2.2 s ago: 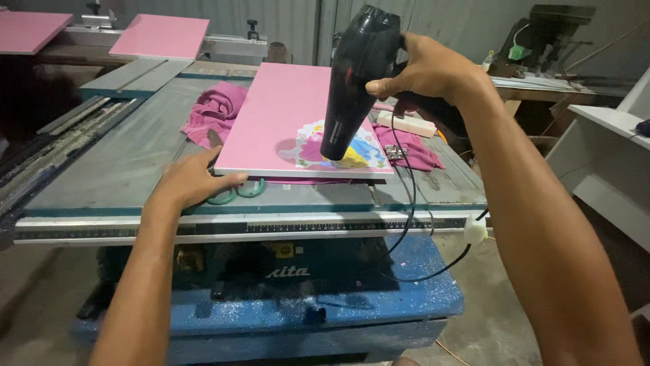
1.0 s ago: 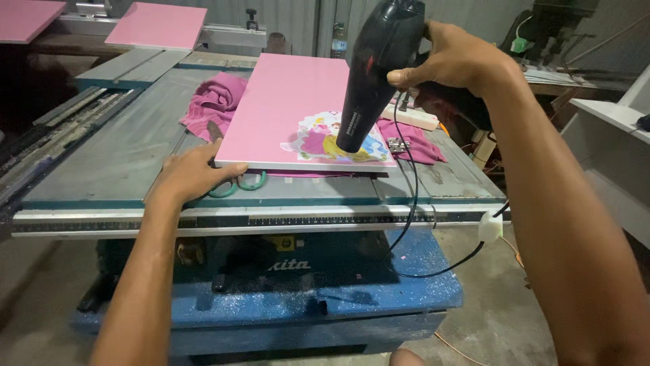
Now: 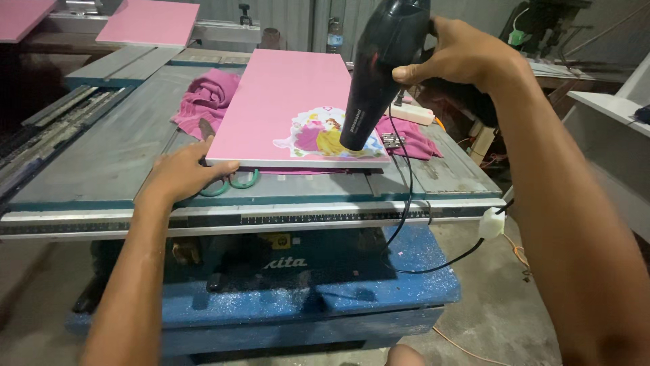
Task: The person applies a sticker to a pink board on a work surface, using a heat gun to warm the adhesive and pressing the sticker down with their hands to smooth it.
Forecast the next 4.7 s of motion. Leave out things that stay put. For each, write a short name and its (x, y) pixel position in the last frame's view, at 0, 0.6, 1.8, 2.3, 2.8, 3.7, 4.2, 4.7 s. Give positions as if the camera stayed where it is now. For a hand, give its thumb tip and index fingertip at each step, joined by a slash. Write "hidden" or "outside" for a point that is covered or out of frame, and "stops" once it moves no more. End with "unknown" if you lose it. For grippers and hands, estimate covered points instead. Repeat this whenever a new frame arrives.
black hair dryer: (387, 63) (392, 63) (400, 68) (404, 68) (412, 70) (423, 71) stops
right hand: (397, 77)/(407, 44) (400, 80)/(412, 55) (411, 84)/(420, 54) (415, 84)/(427, 51) (422, 87)/(432, 60) (432, 87)/(442, 48) (432, 87)/(446, 60) (428, 85)/(440, 54)

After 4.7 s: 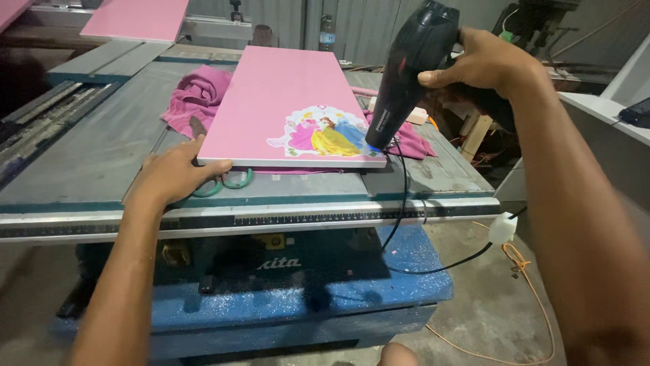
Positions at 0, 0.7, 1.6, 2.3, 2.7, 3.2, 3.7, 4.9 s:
black hair dryer: (415, 67) (415, 61) (414, 57) (410, 55) (409, 54) (406, 50) (401, 47) (409, 21)
left hand: (229, 160)/(211, 137) (228, 161)/(212, 137) (228, 160)/(212, 138) (229, 162)/(210, 138) (227, 162)/(208, 137) (228, 161)/(215, 142) (228, 162)/(210, 137) (285, 121)/(279, 114)
right hand: (424, 83)/(435, 53) (420, 76)/(430, 50) (415, 71)/(429, 45) (410, 69)/(427, 44) (406, 68)/(423, 43) (402, 64)/(423, 35) (394, 61)/(420, 24) (392, 44)/(441, 0)

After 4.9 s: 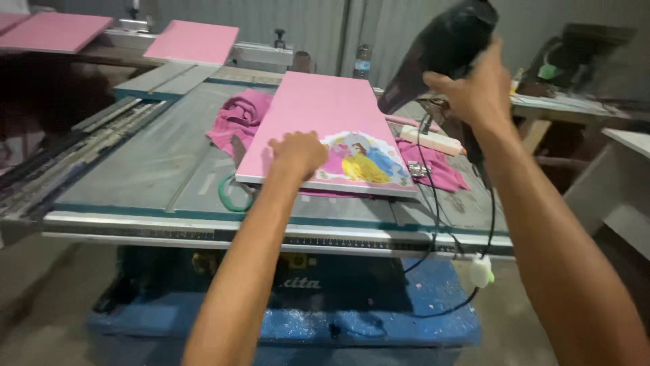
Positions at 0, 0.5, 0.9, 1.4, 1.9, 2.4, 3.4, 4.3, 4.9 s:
black hair dryer: (447, 59) (421, 57) (412, 62) (415, 64) (424, 69) (400, 70) (356, 71) stops
left hand: (318, 145)/(313, 137) (314, 153)/(305, 136) (323, 156)/(304, 140) (332, 147)/(297, 137) (316, 142)/(301, 134) (284, 151)/(292, 146) (253, 156)/(254, 134) (252, 156)/(256, 140) (253, 157)/(256, 145)
right hand: (429, 79)/(481, 41) (410, 82)/(446, 48) (400, 85)/(437, 49) (401, 89)/(435, 60) (411, 92)/(450, 54) (395, 89)/(417, 59) (359, 74)/(374, 64) (354, 74)/(368, 59) (357, 74)/(371, 49)

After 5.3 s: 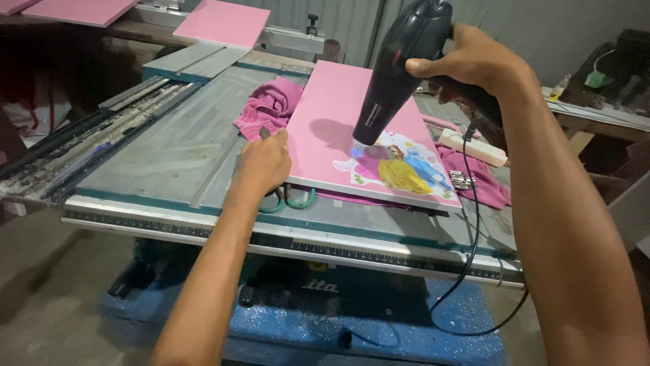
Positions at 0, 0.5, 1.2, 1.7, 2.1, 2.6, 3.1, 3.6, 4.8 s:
black hair dryer: (407, 63) (404, 63) (398, 67) stops
right hand: (407, 70)/(421, 51) (406, 74)/(422, 49) (399, 76)/(411, 28) (396, 75)/(428, 85) (401, 77)/(412, 32) (400, 74)/(413, 26) (401, 76)/(411, 25) (403, 76)/(415, 46) (399, 78)/(409, 31)

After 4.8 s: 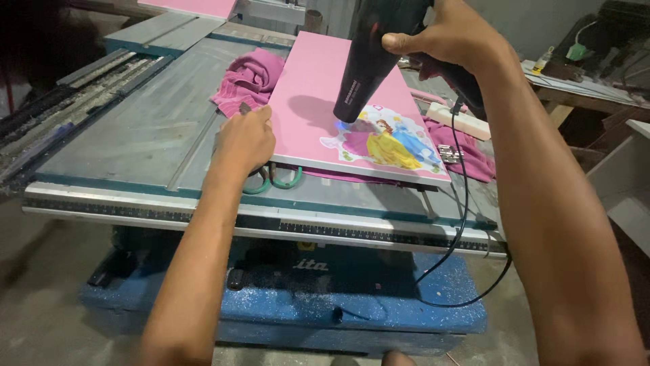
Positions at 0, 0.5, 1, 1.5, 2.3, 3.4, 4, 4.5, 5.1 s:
black hair dryer: (384, 37) (383, 38) (422, 12) (475, 17) (452, 24) (415, 28) (396, 33) (394, 24) (393, 32)
left hand: (260, 127)/(265, 125) (259, 127)/(265, 124) (278, 137)/(292, 117) (328, 131)/(346, 125) (324, 124)/(342, 136) (313, 102)/(328, 96) (308, 126)/(312, 129) (312, 124)/(324, 130) (313, 126)/(318, 133)
right hand: (387, 45)/outside (384, 45)/(402, 28) (427, 3)/outside (475, 18)/(515, 20) (458, 25)/(474, 25) (414, 19)/(443, 42) (393, 32)/(413, 36) (386, 26)/(414, 34) (390, 30)/(399, 40)

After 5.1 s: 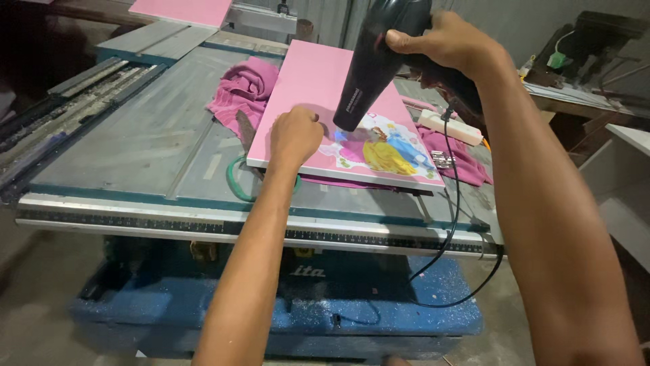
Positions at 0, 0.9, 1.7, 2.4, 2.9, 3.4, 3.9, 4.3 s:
black hair dryer: (386, 43) (388, 45) (395, 46) (393, 52) (393, 50) (415, 50) (425, 74) (414, 80)
left hand: (308, 133)/(313, 141) (308, 134)/(319, 140) (305, 135)/(327, 133) (314, 138)/(321, 140) (307, 136)/(323, 139) (310, 147)/(324, 123) (271, 212)/(224, 231) (252, 202)/(209, 220)
right hand: (383, 41)/(391, 50) (387, 41)/(398, 57) (395, 47)/(411, 39) (400, 48)/(410, 42) (394, 44)/(401, 56) (418, 65)/(425, 47) (426, 95)/(434, 83) (418, 107)/(425, 93)

